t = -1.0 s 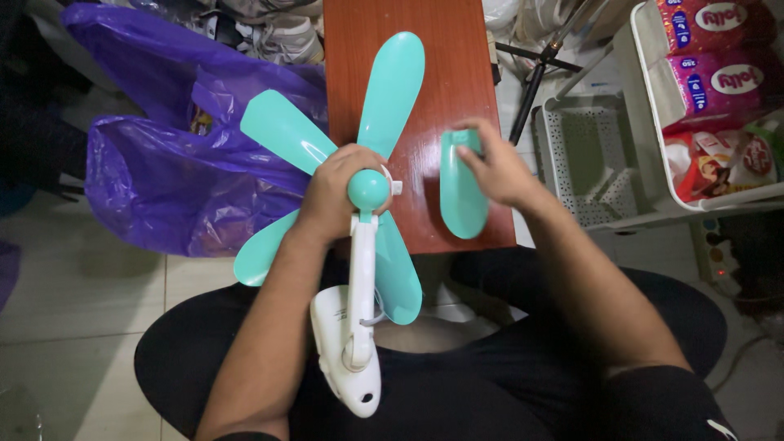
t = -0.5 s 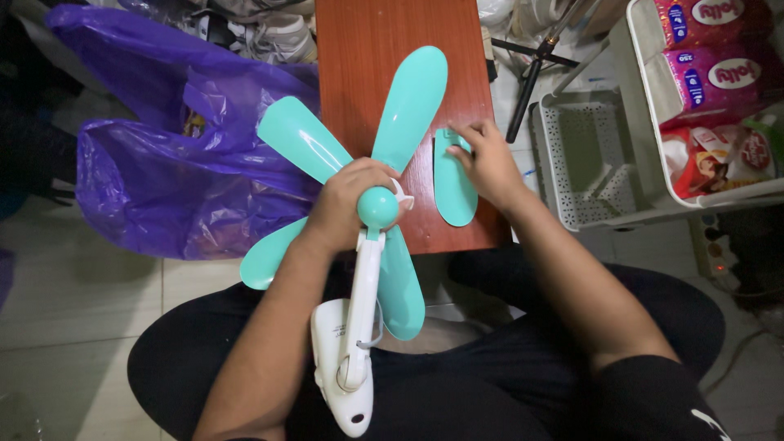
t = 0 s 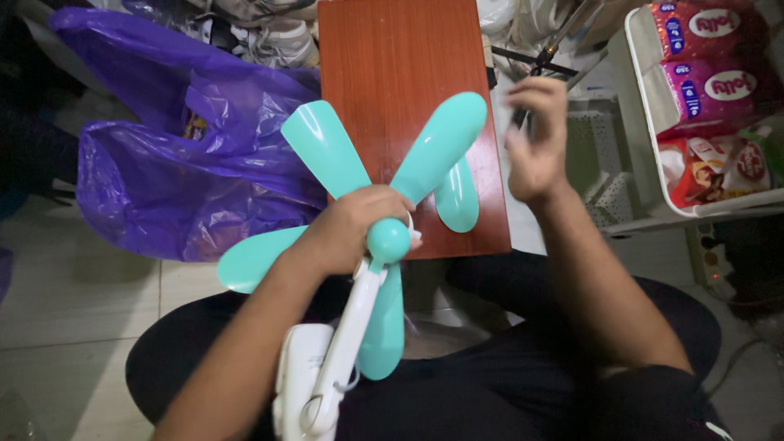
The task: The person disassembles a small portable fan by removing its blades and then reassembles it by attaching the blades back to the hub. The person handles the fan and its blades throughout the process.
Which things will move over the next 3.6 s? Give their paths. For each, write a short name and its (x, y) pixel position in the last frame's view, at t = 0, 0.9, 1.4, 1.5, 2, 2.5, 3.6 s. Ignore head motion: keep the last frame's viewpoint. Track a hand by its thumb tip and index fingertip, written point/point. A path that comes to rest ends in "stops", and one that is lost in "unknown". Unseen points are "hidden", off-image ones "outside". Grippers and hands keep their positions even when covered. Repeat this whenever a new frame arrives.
teal and white portable fan: (380, 257) (375, 262) (378, 267) (377, 267) (373, 271) (371, 271) (377, 267)
left hand: (416, 246)/(404, 224) (407, 245)/(396, 227) (403, 245)/(398, 227) (403, 248)/(398, 228) (398, 260)/(394, 234) (401, 251)/(392, 233) (420, 260)/(390, 191)
right hand: (506, 129)/(511, 100) (409, 244)/(411, 211) (411, 247)/(402, 212) (411, 248)/(401, 213) (414, 249)/(403, 217) (412, 250)/(402, 217) (414, 240)/(415, 205)

